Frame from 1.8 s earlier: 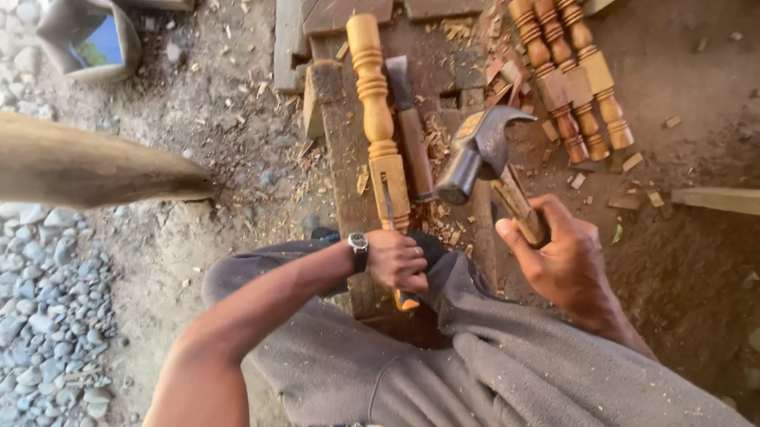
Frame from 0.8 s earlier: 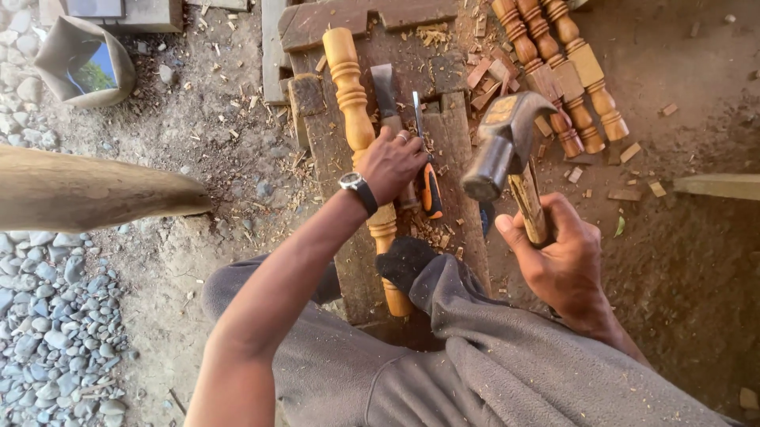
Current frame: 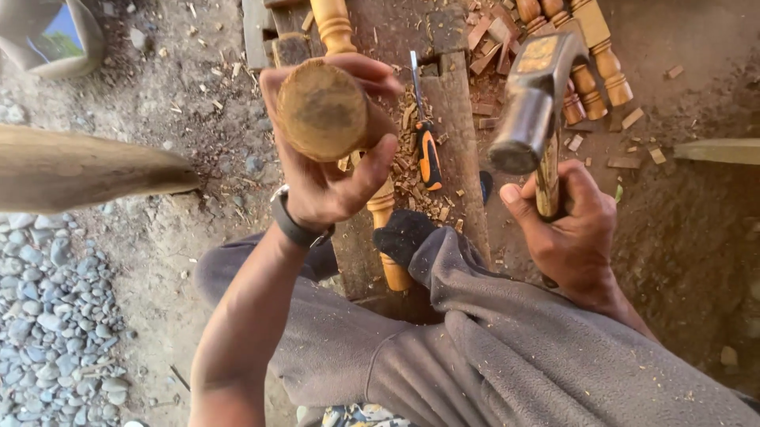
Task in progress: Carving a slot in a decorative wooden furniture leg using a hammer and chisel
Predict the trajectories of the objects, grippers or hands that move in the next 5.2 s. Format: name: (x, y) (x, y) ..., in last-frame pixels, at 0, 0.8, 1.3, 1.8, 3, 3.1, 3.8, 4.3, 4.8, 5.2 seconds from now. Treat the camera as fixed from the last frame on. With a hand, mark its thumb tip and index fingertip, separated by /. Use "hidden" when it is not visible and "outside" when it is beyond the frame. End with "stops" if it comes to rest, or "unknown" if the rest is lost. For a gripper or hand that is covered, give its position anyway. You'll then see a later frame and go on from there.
claw hammer: (546, 136) (543, 135) (545, 135) (505, 193) (476, 191) (476, 201) (507, 175) (497, 184) (508, 200) (525, 185)
wide chisel with wooden handle: (338, 116) (357, 133) (351, 123) (385, 122) (400, 165) (428, 206) (404, 114) (399, 137) (395, 141) (393, 132)
left hand: (391, 142)/(333, 73) (434, 189)/(439, 165) (435, 193)/(438, 173) (425, 196)/(419, 176) (407, 195)/(402, 174) (412, 189)/(405, 169) (431, 173)/(439, 151) (428, 195)/(406, 170) (411, 196)/(402, 165) (408, 180)/(401, 162)
right hand: (512, 191)/(535, 196) (507, 189)/(531, 193) (516, 187)/(542, 192) (536, 187)/(547, 202) (525, 184)/(530, 190) (520, 193)/(526, 193) (544, 195)/(541, 185) (542, 182)/(550, 191) (526, 178)/(535, 187) (534, 194)/(562, 174)

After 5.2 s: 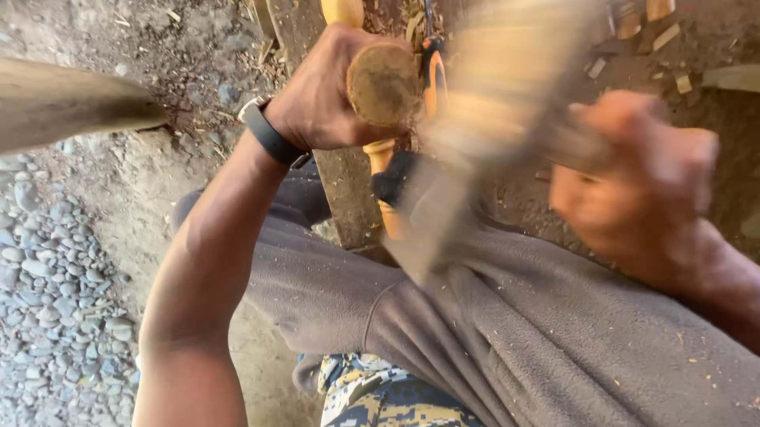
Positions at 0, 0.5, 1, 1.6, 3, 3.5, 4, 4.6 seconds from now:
claw hammer: (546, 130) (558, 105) (580, 106) (563, 112) (473, 151) (471, 173) (496, 136) (490, 146)
wide chisel with wooden handle: (380, 89) (308, 58) (241, 79) (291, 132) (349, 147) (383, 214) (310, 116) (320, 176)
left hand: (403, 132)/(393, 109) (399, 110)/(381, 64) (315, 84)/(255, 39) (337, 117)/(325, 112) (377, 104)/(366, 93) (384, 176)/(374, 169) (353, 110)/(351, 106) (366, 152)/(359, 144)
right hand: (556, 141)/(595, 114) (548, 140)/(570, 146) (551, 156)/(573, 161) (540, 159)/(564, 168) (554, 121)/(554, 142) (526, 155)/(527, 165) (540, 151)/(546, 152) (539, 152)/(538, 149)

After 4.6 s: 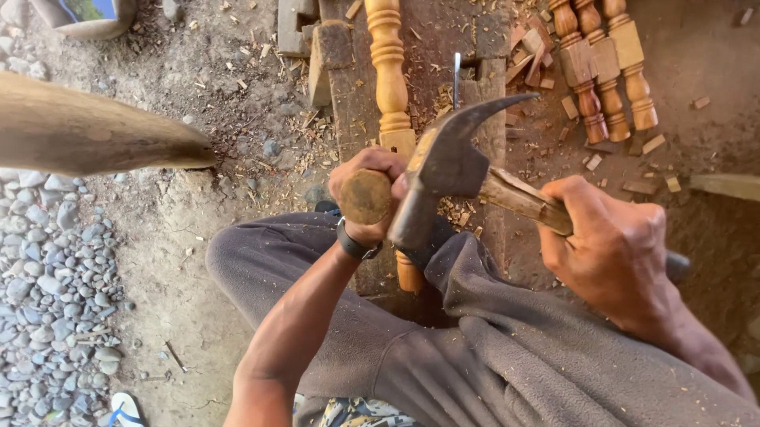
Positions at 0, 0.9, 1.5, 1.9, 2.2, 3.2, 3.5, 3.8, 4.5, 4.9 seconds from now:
claw hammer: (511, 193) (497, 245) (486, 219) (515, 176) (627, 178) (669, 194) (697, 207) (653, 202) (536, 190) (511, 221)
narrow chisel with orange and black handle: (457, 93) (457, 93) (457, 93) (457, 93) (457, 93) (499, 136) (365, 113) (328, 145) (390, 194) (395, 197)
wide chisel with wooden handle: (368, 195) (397, 198) (420, 201) (416, 190) (446, 185) (428, 93) stops
left hand: (410, 181)/(404, 174) (485, 183)/(486, 114) (488, 202)/(467, 190) (427, 216)/(440, 184) (463, 201)/(472, 163) (485, 146)/(517, 136) (432, 118)/(416, 84) (373, 144)/(369, 132) (427, 200)/(420, 187) (416, 219)/(418, 167)
right hand: (551, 203)/(551, 200) (531, 204)/(562, 210) (535, 201)/(539, 208) (553, 183)/(559, 192) (587, 195)/(615, 203) (603, 204)/(640, 195) (618, 193)/(669, 185) (589, 197)/(630, 192) (542, 205)/(552, 207) (537, 202)/(550, 206)

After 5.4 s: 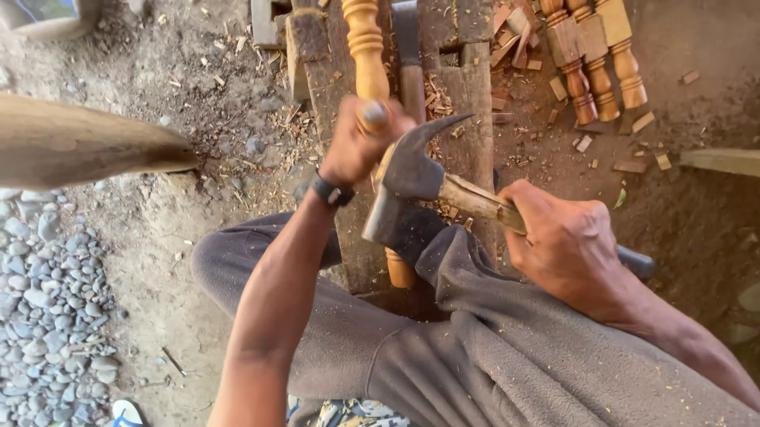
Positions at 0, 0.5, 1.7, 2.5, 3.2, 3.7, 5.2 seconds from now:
claw hammer: (470, 198) (489, 186) (503, 178) (510, 188) (483, 192) (443, 189) (450, 154)
narrow chisel with orange and black handle: (374, 121) (380, 159) (386, 133) (407, 170) (380, 189) (369, 189) (378, 172)
left hand: (410, 140)/(410, 136) (401, 170)/(396, 171) (423, 155)/(405, 155) (434, 197)/(443, 177) (403, 215)/(408, 199) (381, 192)/(374, 168) outside
right hand: (511, 214)/(512, 202) (519, 202)/(522, 193) (526, 204)/(532, 193) (531, 185)/(538, 191) (510, 194)/(522, 197) (486, 208)/(477, 195) (490, 198)/(482, 164)

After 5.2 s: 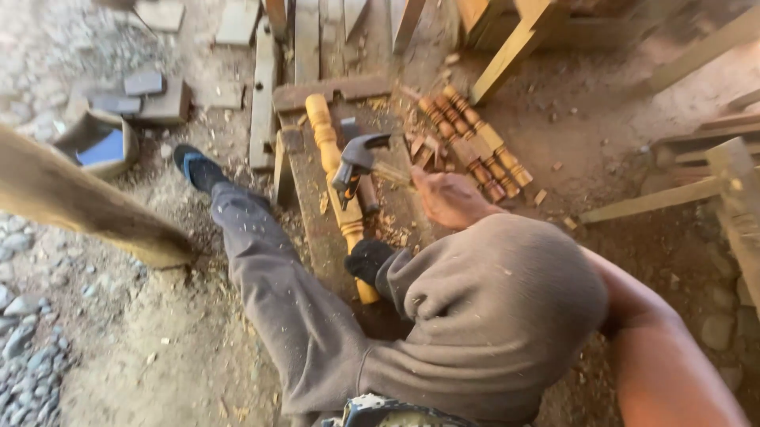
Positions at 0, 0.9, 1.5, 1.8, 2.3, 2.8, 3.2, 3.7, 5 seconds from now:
claw hammer: (394, 173) (443, 176) (434, 185) (433, 179) (425, 187) (398, 192) (398, 179) (405, 195) (414, 183)
narrow chisel with orange and black handle: (346, 192) (341, 162) (295, 144) (297, 148) (322, 176) (338, 202) (338, 199) (357, 239) (337, 152)
left hand: outside/(298, 425) (363, 147)/(353, 154) (316, 119)/(304, 117) (315, 123)/(313, 133) (342, 149)/(339, 159) (356, 185)/(355, 185) (361, 184)/(357, 189) (382, 223)/(371, 230) (341, 139)/(353, 150)
right hand: (430, 201)/(419, 179) (444, 194)/(453, 197) (439, 191)/(443, 188) (438, 190)/(442, 184) (440, 203)/(435, 196) (424, 191)/(419, 185) (430, 178)/(425, 175) (421, 206)/(421, 201) (436, 198)/(434, 193)

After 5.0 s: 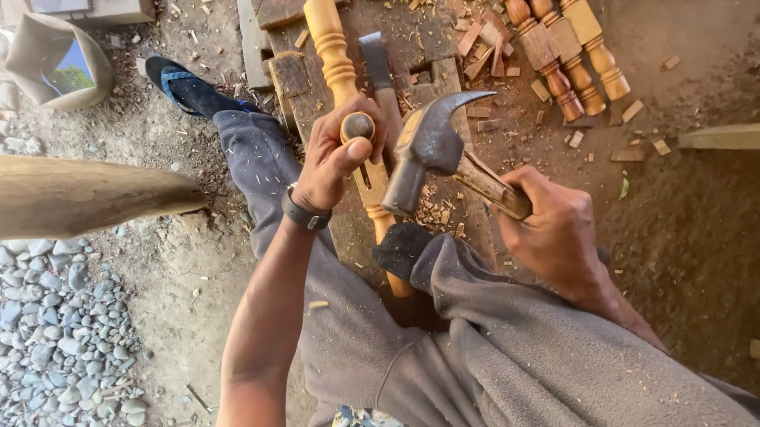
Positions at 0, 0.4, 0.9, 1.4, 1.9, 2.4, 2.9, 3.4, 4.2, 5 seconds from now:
claw hammer: (473, 173) (474, 172) (470, 181) (472, 180) (474, 169) (491, 163) (486, 168) (463, 204) (441, 187) (456, 195)
narrow chisel with orange and black handle: (359, 135) (360, 134) (381, 156) (364, 159) (376, 166) (332, 130) (297, 148) (365, 163) (345, 135) (334, 123)
left hand: (368, 148)/(385, 142) (372, 147)/(385, 143) (413, 171)/(410, 160) (406, 169)/(400, 166) (410, 153)/(400, 159) (362, 145)/(351, 163) (335, 135)/(332, 151) (393, 154)/(380, 159) (374, 136)/(363, 139) (299, 55)/(336, 85)
right hand: (502, 196)/(502, 196) (508, 195)/(502, 193) (502, 183)/(494, 189) (510, 171)/(511, 180) (500, 192)/(507, 193) (506, 196)/(519, 193) (505, 197)/(514, 195) (483, 176)/(495, 187) (470, 207)/(471, 201) (477, 225)/(481, 214)

